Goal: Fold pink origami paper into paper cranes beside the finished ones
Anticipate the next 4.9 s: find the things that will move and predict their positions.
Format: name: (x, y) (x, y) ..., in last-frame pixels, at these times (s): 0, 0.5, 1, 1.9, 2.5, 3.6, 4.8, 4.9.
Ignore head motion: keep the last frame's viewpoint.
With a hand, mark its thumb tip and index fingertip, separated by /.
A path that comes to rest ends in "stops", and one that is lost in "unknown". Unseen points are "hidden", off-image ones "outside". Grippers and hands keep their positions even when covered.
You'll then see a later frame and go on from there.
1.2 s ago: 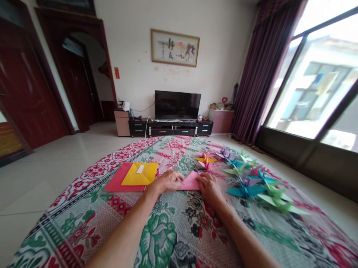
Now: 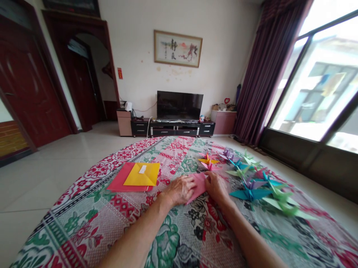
right hand: (208, 179)/(205, 174) (204, 173)/(203, 176) (208, 178)/(204, 177) (204, 183)/(203, 185) (201, 190)/(201, 186) (203, 201)/(203, 188) (207, 204)/(203, 186) (212, 191)/(207, 183)

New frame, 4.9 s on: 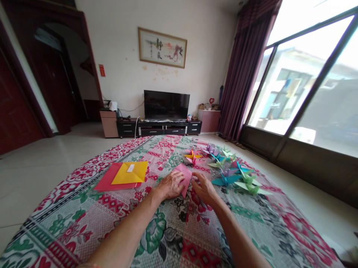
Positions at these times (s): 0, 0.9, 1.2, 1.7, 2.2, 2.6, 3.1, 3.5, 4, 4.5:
pink origami paper: (185, 177) (185, 177) (182, 178) (180, 177) (173, 169) (176, 171) (172, 172) (173, 174) stops
left hand: (185, 185)/(187, 180) (184, 185)/(187, 177) (174, 171)/(175, 163) (174, 169)/(174, 163) (163, 168)/(165, 161) (167, 168)/(170, 166) (161, 168)/(162, 165) (164, 177)/(167, 170) (156, 176)/(166, 173) unknown
right hand: (195, 182)/(191, 175) (197, 169)/(195, 169) (191, 172)/(192, 168) (186, 173)/(181, 167) (182, 175)/(175, 168) (179, 178)/(175, 168) (176, 175)/(177, 183) (181, 180)/(177, 170) (183, 181)/(177, 170) (179, 181)/(178, 172)

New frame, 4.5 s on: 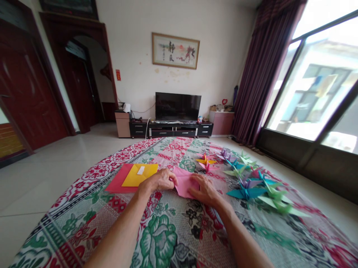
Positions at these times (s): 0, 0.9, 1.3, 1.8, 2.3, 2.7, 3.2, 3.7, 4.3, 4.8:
right hand: (191, 188)/(189, 178) (194, 193)/(190, 182) (197, 196)/(191, 185) (189, 194)/(187, 183) (191, 197)/(189, 183) (192, 198)/(190, 183) (190, 198)/(188, 185) (196, 199)/(187, 200) (197, 201)/(186, 199) (197, 201)/(184, 198)

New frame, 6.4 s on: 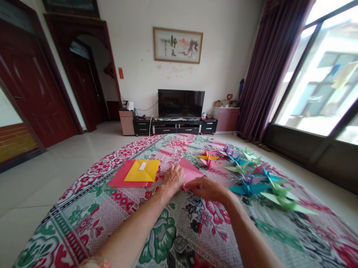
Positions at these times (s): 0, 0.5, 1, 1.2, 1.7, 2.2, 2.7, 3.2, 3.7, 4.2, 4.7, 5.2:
right hand: (197, 190)/(184, 191) (198, 194)/(183, 194) (196, 193)/(183, 193) (194, 193)/(182, 198) (188, 187)/(184, 192) (187, 190)/(182, 191) (188, 190)/(183, 194) (188, 190)/(183, 193) (202, 174)/(199, 172) (206, 186)/(192, 174) (200, 186)/(194, 186) (196, 177)/(196, 180)

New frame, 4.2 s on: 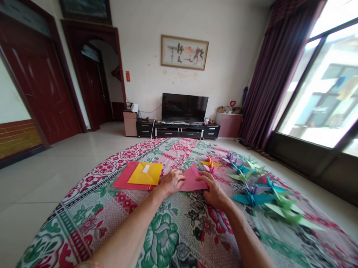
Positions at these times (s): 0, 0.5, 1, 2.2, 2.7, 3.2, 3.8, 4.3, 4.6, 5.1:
right hand: (209, 193)/(196, 180) (203, 193)/(198, 192) (199, 183)/(199, 186) (201, 181)/(201, 178) (201, 180)/(201, 177) (199, 181)/(200, 179) (200, 180)/(199, 177) (199, 180)/(196, 178) (199, 180)/(199, 176) (199, 180)/(195, 174)

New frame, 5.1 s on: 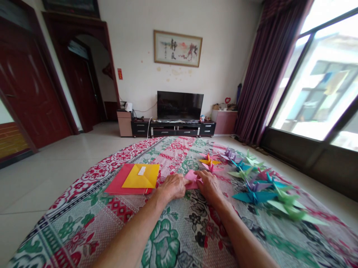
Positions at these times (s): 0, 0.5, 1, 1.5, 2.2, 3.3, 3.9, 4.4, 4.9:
left hand: (183, 185)/(190, 183) (182, 186)/(190, 183) (177, 187)/(185, 181) (174, 187)/(182, 183) (174, 190)/(173, 192) (186, 183)/(189, 185) (176, 176)/(179, 177) (183, 184)/(188, 185) (186, 188)/(187, 186)
right hand: (198, 180)/(193, 174) (196, 179)/(192, 179) (194, 178)/(192, 179) (193, 178)/(192, 179) (192, 179)/(192, 179) (193, 179)/(192, 179) (192, 179)/(192, 179) (193, 179)/(192, 179) (188, 185)/(193, 178)

